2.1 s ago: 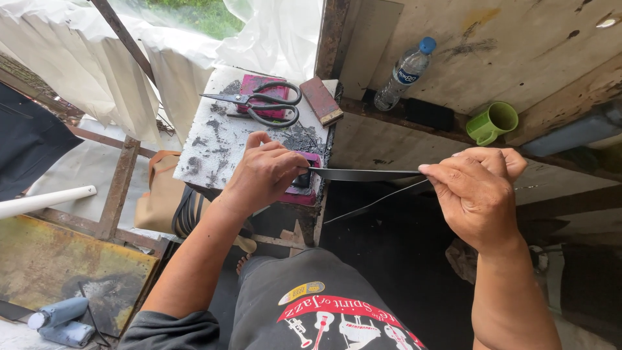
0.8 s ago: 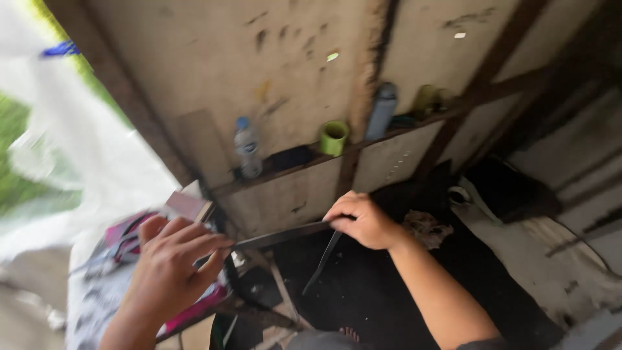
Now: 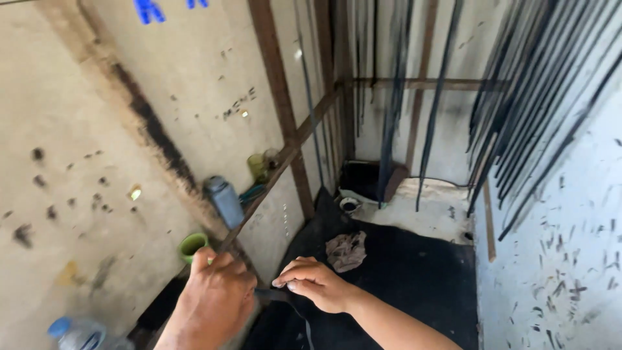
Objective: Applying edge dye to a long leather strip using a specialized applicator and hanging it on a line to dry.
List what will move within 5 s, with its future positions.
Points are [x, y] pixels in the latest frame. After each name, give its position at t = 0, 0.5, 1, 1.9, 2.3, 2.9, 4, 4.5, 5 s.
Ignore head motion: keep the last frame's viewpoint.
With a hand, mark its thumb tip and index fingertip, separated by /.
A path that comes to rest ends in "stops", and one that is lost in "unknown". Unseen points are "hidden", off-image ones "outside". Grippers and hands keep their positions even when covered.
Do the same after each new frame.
long black leather strip: [290, 301] [351, 242] [402, 202] [434, 175] [448, 175] [471, 176] [496, 167] [494, 157] [488, 133]
left hand: [248, 293]/[245, 298] [324, 233]/[320, 237] [380, 180]/[374, 171] [392, 137]/[391, 132] [396, 138]/[395, 134] [413, 127]/[413, 120] outside outside outside
right hand: [289, 282]/[276, 285] [342, 236]/[340, 230] [389, 188]/[390, 183] [442, 146]/[444, 143] [456, 147]/[457, 145] [480, 150]/[479, 147] [509, 133]/[510, 128] [513, 126]/[514, 120] [517, 90]/[520, 87]

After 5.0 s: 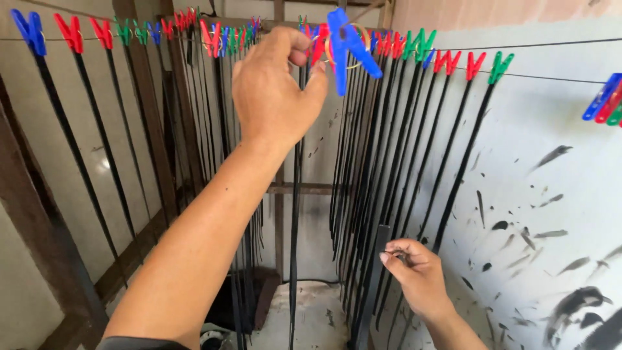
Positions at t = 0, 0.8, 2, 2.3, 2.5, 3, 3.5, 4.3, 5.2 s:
long black leather strip: [366, 316] [340, 284] [344, 226] [337, 222] [342, 224] [339, 218] [322, 211] [313, 215] [311, 210]
blue clothespin: hidden [293, 52] [327, 44] [334, 52] [336, 55] [336, 56] [324, 53] [313, 52] [315, 42]
left hand: [318, 66]/[309, 50] [270, 41]/[286, 16] [311, 22]/[317, 22] [319, 7]/[325, 30] [329, 10]/[335, 27] [331, 22]/[339, 27] [319, 32]/[332, 25] [314, 29]/[323, 32] [290, 4]/outside
right hand: [385, 255]/[387, 250] [358, 209]/[359, 203] [342, 136]/[343, 123] [343, 134]/[340, 118] [344, 127]/[341, 112] [338, 122]/[334, 106] [336, 153]/[315, 150] [334, 191]/[314, 184] [329, 195]/[310, 189]

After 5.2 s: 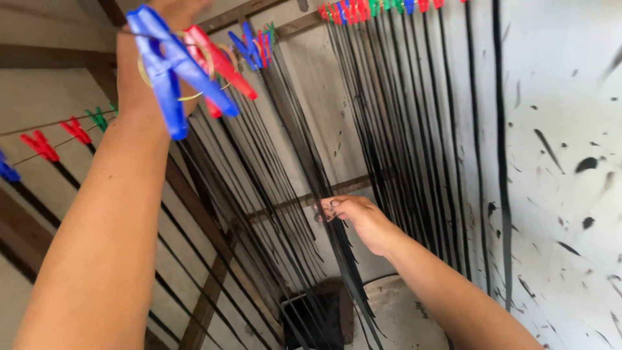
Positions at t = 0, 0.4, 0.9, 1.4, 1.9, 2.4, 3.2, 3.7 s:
red clothespin: [216, 66] [216, 66] [216, 66] [204, 72] [221, 114] [199, 155] [103, 122] [110, 121]
blue clothespin: [175, 70] [175, 70] [175, 70] [158, 89] [143, 75] [145, 169] outside outside
left hand: [186, 26]/[200, 12] [120, 83]/[138, 59] [127, 106]/[141, 86] [210, 91]/[165, 76] [167, 132]/[74, 54] [130, 214]/[83, 204] outside outside
right hand: [338, 204]/[318, 203] [342, 210]/[320, 210] [332, 182]/[317, 178] [237, 106]/[205, 101] [247, 140]/[241, 130] [214, 169]/[218, 153] [127, 133]/[131, 122] [125, 145]/[125, 115]

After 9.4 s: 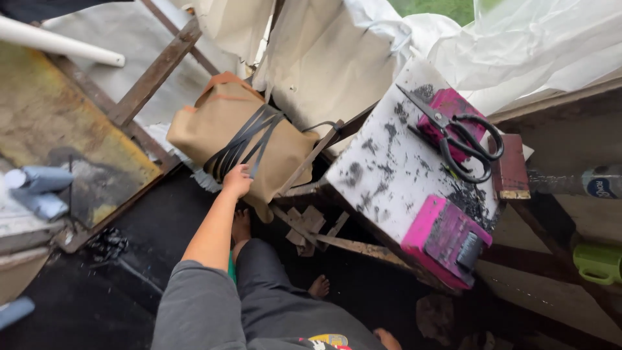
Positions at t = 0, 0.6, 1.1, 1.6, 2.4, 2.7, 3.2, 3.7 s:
long black leather strip: [260, 151] [326, 275] [319, 280] [361, 348] [381, 349] [384, 260] [497, 231] [496, 243]
left hand: [251, 179]/[248, 167] [298, 247]/[305, 246] [243, 204]/[254, 192] [320, 258]/[342, 237] [393, 304]/[401, 294] [419, 267]/[434, 257] [562, 277]/[569, 278] [569, 291]/[578, 293]
right hand: [370, 341]/[371, 330] [352, 301]/[354, 310] unknown

